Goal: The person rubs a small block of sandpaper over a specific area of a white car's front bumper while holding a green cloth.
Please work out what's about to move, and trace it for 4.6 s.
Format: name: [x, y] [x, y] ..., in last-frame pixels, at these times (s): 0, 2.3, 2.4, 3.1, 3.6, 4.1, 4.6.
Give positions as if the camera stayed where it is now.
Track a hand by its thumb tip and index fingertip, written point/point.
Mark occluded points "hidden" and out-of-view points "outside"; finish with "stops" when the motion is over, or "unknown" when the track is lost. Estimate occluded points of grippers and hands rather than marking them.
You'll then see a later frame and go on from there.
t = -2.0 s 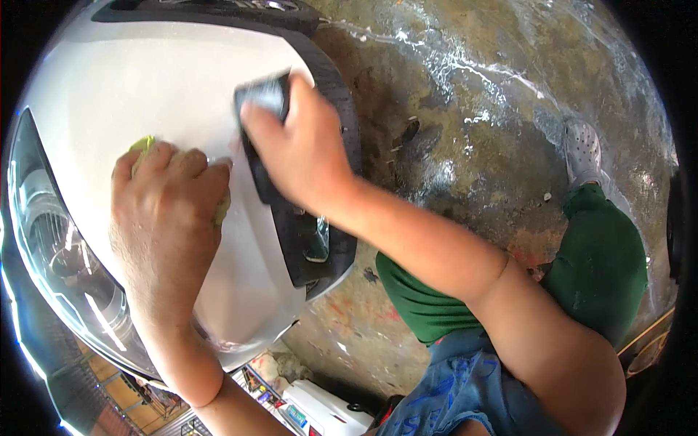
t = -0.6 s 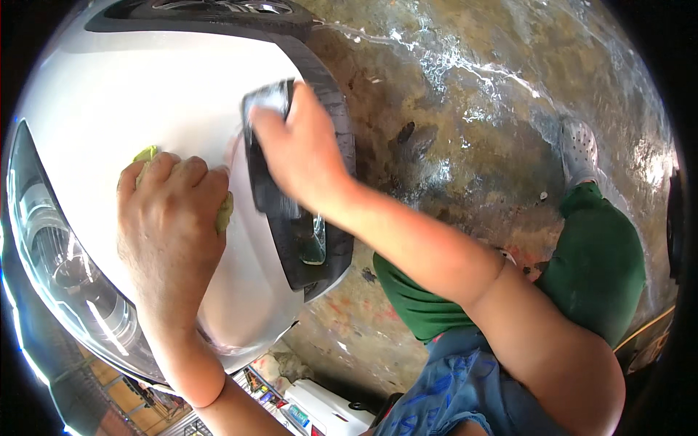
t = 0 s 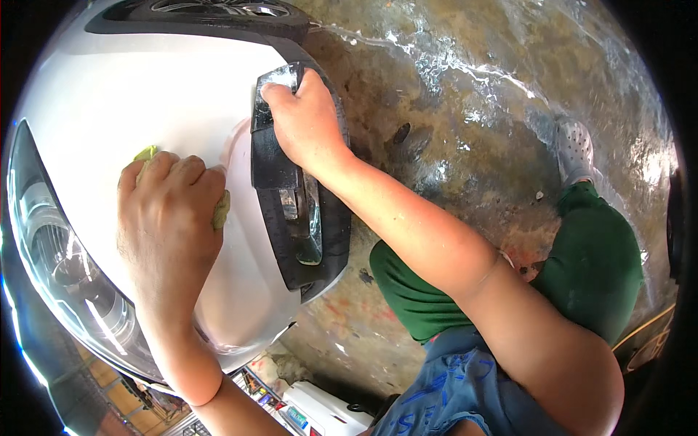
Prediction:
green cloth: [183, 187] [175, 180] [174, 182] [167, 179] [152, 175] stops
black sanding block: [275, 136] [262, 151] [262, 159] [271, 158] [251, 206] [253, 193] [254, 204]
dark sandpaper piece: [278, 87] [254, 99] [254, 107] [265, 108] [242, 163] [245, 155] [247, 161]
left hand: [202, 202]/[205, 195] [200, 180]/[204, 166] [198, 182]/[204, 166] [184, 181]/[191, 162] [170, 180]/[176, 151] [171, 178]/[177, 149] [175, 181]/[181, 157]
right hand: [258, 102]/[273, 104] [246, 108]/[264, 109] [248, 111]/[267, 111] [260, 113]/[277, 110] [240, 161]/[253, 145] [238, 162]/[257, 144] [240, 160]/[259, 145]

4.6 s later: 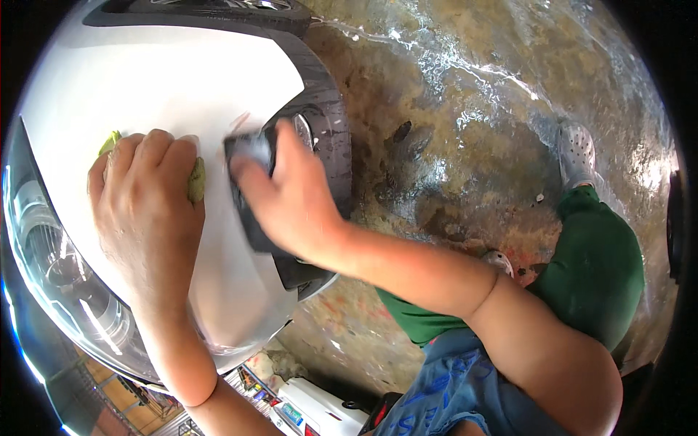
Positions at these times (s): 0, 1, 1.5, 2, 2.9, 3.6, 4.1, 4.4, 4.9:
green cloth: [155, 167] [163, 166] [164, 168] [167, 165] [385, 168] [436, 186] [424, 181] [432, 183] [431, 187]
black sanding block: [256, 198] [272, 199] [273, 182] [272, 192] [425, 112] [455, 135] [455, 110] [426, 128] [424, 134]
dark sandpaper piece: [250, 153] [269, 214] [270, 192] [268, 200] [383, 69] [420, 131] [404, 140] stops
left hand: [173, 172]/[181, 146] [181, 176]/[189, 140] [182, 179]/[190, 141] [184, 177]/[191, 141] [346, 132]/[378, 120] [427, 149]/[438, 158] [400, 146]/[428, 157] [409, 150]/[426, 162] [411, 154]/[422, 161]
right hand: [243, 151]/[263, 136] [281, 225]/[260, 140] [283, 198]/[256, 145] [272, 208]/[257, 162] [392, 57]/[375, 43] [425, 130]/[420, 102] [439, 103]/[433, 87] [426, 146]/[411, 111] [425, 154]/[410, 120]

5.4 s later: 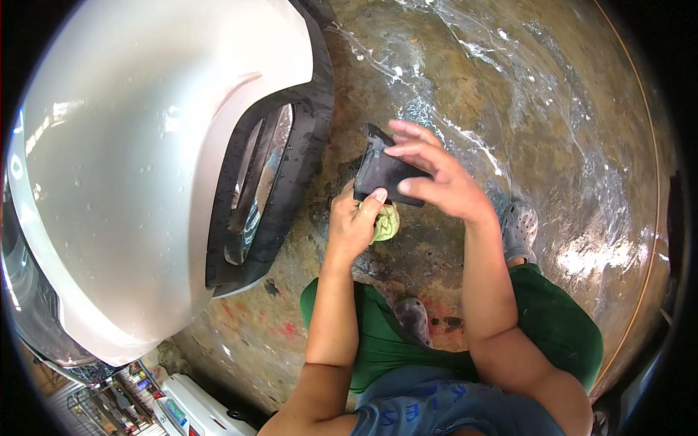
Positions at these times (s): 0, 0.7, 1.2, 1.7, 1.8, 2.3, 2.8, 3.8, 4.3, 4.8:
green cloth: [385, 222] [375, 234] [100, 159] [122, 74] [148, 54] [160, 49] [162, 60] [153, 64] [123, 43] [128, 31]
black sanding block: [395, 178] [396, 186] [279, 108] [256, 94] [290, 87] [286, 86] [275, 94] [265, 95] [284, 143] [254, 183]
dark sandpaper piece: [373, 161] [374, 183] [263, 91] [245, 80] [280, 72] [276, 72] [267, 80] [259, 82] [274, 143] [255, 136]
left hand: [383, 193]/[384, 194] [372, 192]/[373, 209] [132, 142]/[133, 81] [131, 117]/[169, 75] [155, 100]/[185, 72] [184, 88]/[188, 82] [186, 100]/[200, 88] [177, 102]/[193, 84] [147, 64]/[168, 28] [152, 72]/[172, 39]
right hand: [403, 186]/[391, 146] [379, 205]/[374, 171] [266, 124]/[279, 82] [250, 108]/[261, 71] [270, 98]/[280, 66] [270, 99]/[281, 68] [259, 110]/[273, 72] [255, 105]/[272, 75] [284, 162]/[277, 73] [264, 213]/[219, 134]

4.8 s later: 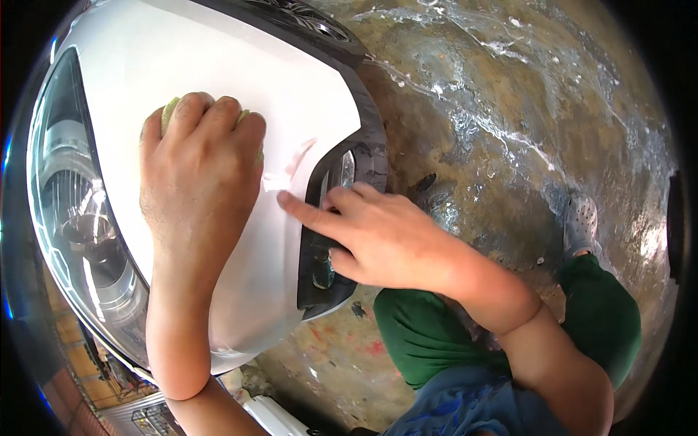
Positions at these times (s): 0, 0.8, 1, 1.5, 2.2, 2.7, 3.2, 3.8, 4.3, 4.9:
green cloth: [202, 125] [205, 127] [204, 128] [204, 126] [202, 131] [210, 136] [212, 136] [211, 137] [209, 134] [217, 134]
black sanding block: [330, 223] [309, 184] [301, 189] [311, 157] [298, 186] [355, 175] [331, 210] [331, 154] [337, 139] [320, 153]
dark sandpaper piece: [325, 187] [295, 185] [286, 189] [297, 154] [286, 184] [346, 172] [333, 160] [317, 145] [322, 134] [307, 145]
left hand: [233, 153]/[241, 128] [248, 171]/[262, 148] [246, 175]/[261, 151] [246, 172]/[258, 145] [246, 170]/[258, 144] [247, 169]/[259, 145] [249, 169]/[262, 142] [248, 169]/[262, 144] [243, 173]/[258, 146] [252, 167]/[255, 169]
right hand: [341, 244]/[297, 191] [315, 203]/[301, 179] [308, 216]/[292, 196] [311, 200]/[297, 177] [301, 225]/[287, 199] [354, 194]/[340, 137] [341, 240]/[288, 198] [324, 180]/[320, 146] [323, 159]/[319, 135] [321, 166]/[315, 147]

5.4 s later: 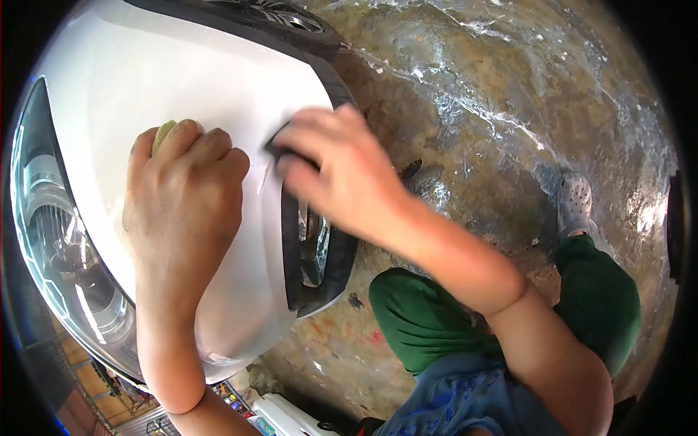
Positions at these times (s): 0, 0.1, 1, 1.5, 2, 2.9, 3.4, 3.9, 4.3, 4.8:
green cloth: [177, 144] [175, 143] [176, 143] [179, 142] [177, 148] [181, 143] [186, 147] [204, 144] [218, 149] [230, 154]
black sanding block: [292, 149] [280, 174] [295, 145] [284, 168] [318, 191] [304, 146] [303, 143] [409, 92] [493, 6] hidden
dark sandpaper piece: [279, 143] [265, 168] [280, 141] [270, 160] [312, 192] [290, 137] [293, 134] [397, 76] outside hidden
left hand: [218, 171]/[222, 169] [218, 172]/[222, 169] [218, 177]/[225, 168] [224, 172]/[230, 167] [221, 176]/[225, 168] [223, 172]/[229, 162] [223, 175]/[228, 164] [253, 173]/[239, 151] [292, 142]/[283, 110] [270, 208]/[283, 166]
right hand: [286, 176]/[280, 149] [285, 183]/[277, 159] [286, 168]/[282, 145] [289, 173]/[282, 145] [327, 201]/[299, 134] [294, 169]/[295, 134] [292, 169]/[296, 142] [382, 94]/[404, 69] outside unknown

